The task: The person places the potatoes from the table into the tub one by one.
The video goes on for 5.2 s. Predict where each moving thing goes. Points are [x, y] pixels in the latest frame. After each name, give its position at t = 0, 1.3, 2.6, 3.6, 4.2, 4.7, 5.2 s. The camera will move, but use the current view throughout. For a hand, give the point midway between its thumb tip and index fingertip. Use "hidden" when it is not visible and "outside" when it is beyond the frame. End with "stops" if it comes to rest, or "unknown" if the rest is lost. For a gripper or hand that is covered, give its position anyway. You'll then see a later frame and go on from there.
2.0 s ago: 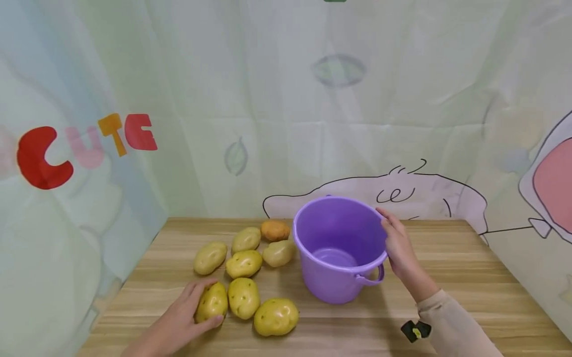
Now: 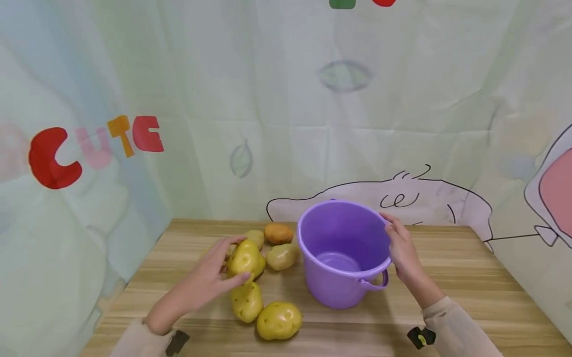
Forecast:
yellow spotted potato: [245, 260] [274, 237] [311, 223] [343, 266] stops
left hand: [240, 253] [269, 230] [307, 219] [314, 222] [306, 224] [294, 227] [280, 230]

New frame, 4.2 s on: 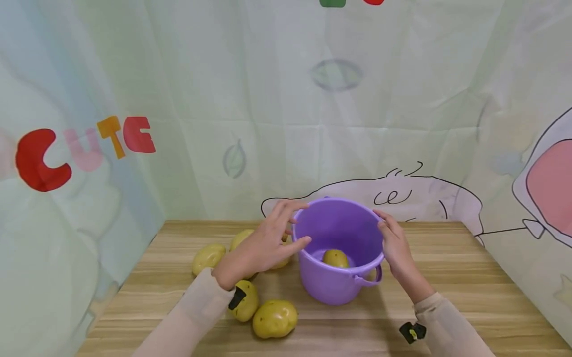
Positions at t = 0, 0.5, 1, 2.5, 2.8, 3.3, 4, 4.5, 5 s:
left hand: [300, 222] [288, 225] [275, 229] [281, 294] [283, 301] [284, 310] [282, 320] stops

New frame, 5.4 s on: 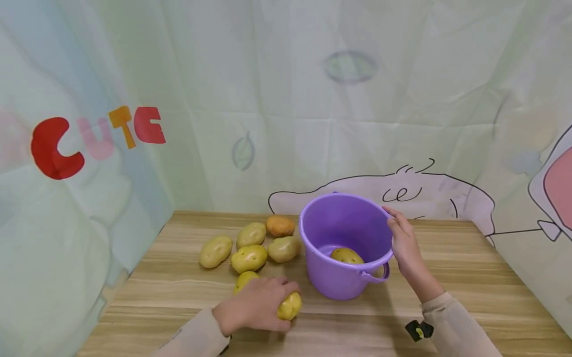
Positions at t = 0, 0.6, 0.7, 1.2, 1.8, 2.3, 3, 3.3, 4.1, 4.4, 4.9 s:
large yellow spotted potato: [282, 304] [279, 289] [277, 285] [272, 262] [278, 241] [292, 223] [318, 212] [330, 210] [355, 212] [358, 215] [348, 253]
left hand: [284, 306] [280, 291] [279, 287] [275, 263] [281, 241] [294, 224] [318, 214] [330, 212] [353, 216] stops

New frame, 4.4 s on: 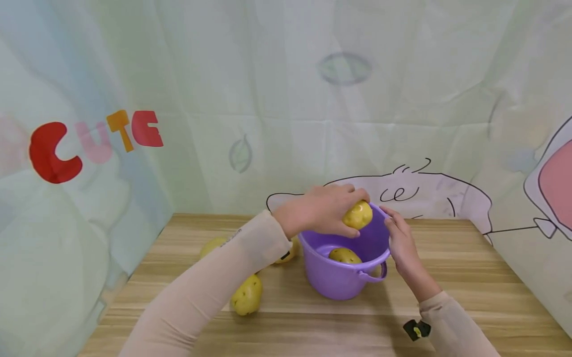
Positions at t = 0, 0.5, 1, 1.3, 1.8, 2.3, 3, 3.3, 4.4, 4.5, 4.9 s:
large yellow spotted potato: [355, 215] [345, 253] stops
left hand: [351, 218] [349, 215] [340, 212] [334, 210] [319, 206] [305, 200] [289, 198] [285, 200] [279, 212] [279, 214] [279, 218]

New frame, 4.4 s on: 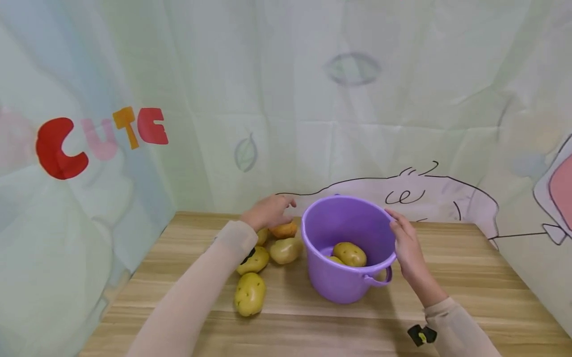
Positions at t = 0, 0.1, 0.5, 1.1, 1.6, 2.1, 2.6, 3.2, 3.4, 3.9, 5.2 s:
orange-brown potato: [283, 228] [283, 228] [283, 228] [283, 228] [285, 227] [285, 227] [285, 226] [285, 225] [285, 224] [285, 223] [285, 215]
left hand: [283, 212] [283, 214] [283, 218] [283, 220] [282, 223] [282, 225] [282, 225] [282, 224] [282, 223] [281, 222] [281, 215]

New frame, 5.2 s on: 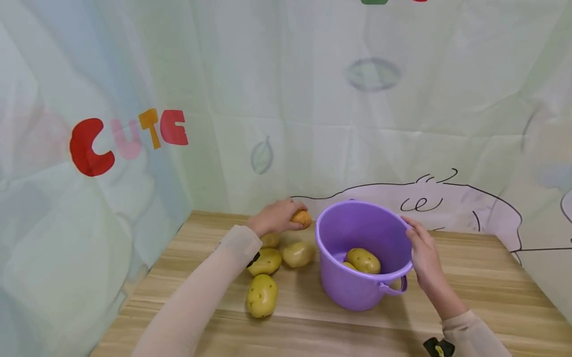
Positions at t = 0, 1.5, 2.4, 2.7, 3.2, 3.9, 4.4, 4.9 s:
orange-brown potato: [299, 218] [302, 206] [307, 199] [311, 198] [320, 200] [338, 208] [351, 219] [365, 229]
left hand: [294, 218] [297, 205] [302, 199] [305, 197] [314, 199] [332, 208] [345, 218] [358, 228]

